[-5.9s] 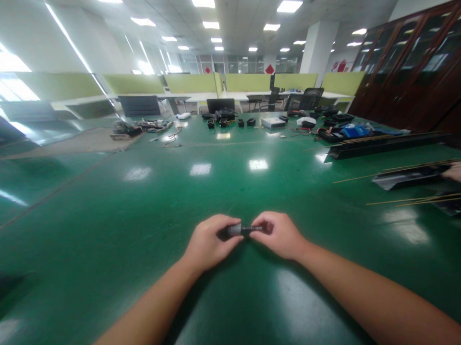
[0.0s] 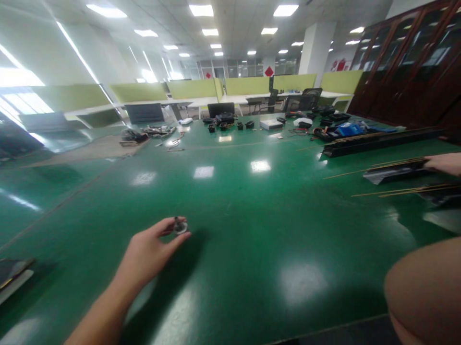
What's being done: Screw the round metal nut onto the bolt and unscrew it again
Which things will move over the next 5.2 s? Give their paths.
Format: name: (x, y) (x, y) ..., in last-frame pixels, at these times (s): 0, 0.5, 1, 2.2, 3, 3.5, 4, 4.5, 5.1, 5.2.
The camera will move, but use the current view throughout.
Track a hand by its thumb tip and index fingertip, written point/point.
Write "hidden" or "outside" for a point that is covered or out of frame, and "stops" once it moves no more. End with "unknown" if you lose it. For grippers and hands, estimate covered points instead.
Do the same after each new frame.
dark metal bolt with round silver nut: (180, 226) (231, 222) (225, 222) (236, 231) (233, 230) (235, 228) (232, 231) (233, 229) (236, 233) (236, 234)
left hand: (186, 232)/(182, 223) (234, 229)/(236, 219) (228, 227)/(230, 217) (237, 238)/(239, 227) (231, 233)/(233, 226) (237, 236)/(234, 220) (234, 235)/(235, 225) (233, 234)/(237, 224) (237, 237)/(241, 226) (237, 238)/(241, 227)

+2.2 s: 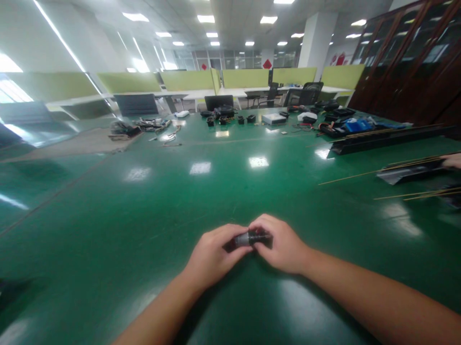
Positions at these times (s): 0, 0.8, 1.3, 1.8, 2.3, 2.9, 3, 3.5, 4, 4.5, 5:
left hand: (248, 247)/(249, 234) (240, 241)/(243, 233) (248, 246)/(244, 226) (244, 244)/(245, 232) (242, 242)/(247, 231) (248, 246)/(251, 233) (248, 247)/(252, 234) (248, 247)/(252, 235) (246, 246)/(251, 234) (244, 245)/(249, 232) (241, 241)/(245, 229)
right hand: (260, 243)/(249, 233) (257, 248)/(250, 243) (250, 248)/(251, 245) (254, 248)/(249, 245) (251, 250)/(249, 236) (252, 246)/(249, 242) (252, 246)/(250, 243) (253, 248)/(251, 243) (253, 247)/(252, 242) (253, 244)/(253, 242) (254, 240)/(254, 238)

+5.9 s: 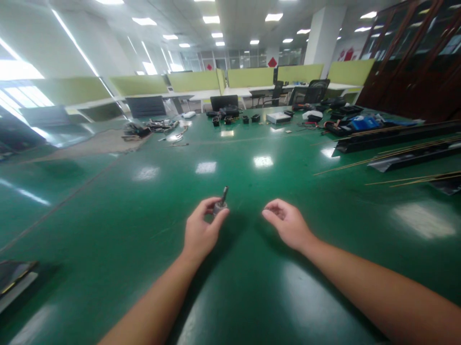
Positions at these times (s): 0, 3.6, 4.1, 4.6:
dark metal bolt with round silver nut: (221, 204) hidden hidden (160, 239)
right hand: (264, 213)/(265, 213) (252, 263)/(249, 259) (253, 266)/(249, 259) (255, 260)/(249, 255)

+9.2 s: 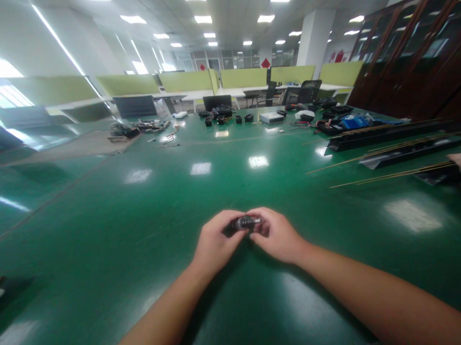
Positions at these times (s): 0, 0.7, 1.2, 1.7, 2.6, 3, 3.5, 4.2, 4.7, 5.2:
right hand: (254, 235)/(246, 218) (254, 231)/(248, 220) (252, 231)/(247, 226) (251, 233)/(246, 227) (253, 237)/(248, 230) (253, 236)/(248, 230) (251, 236)/(250, 232) (252, 232)/(252, 231) (254, 229)/(255, 228) (255, 226)/(257, 227)

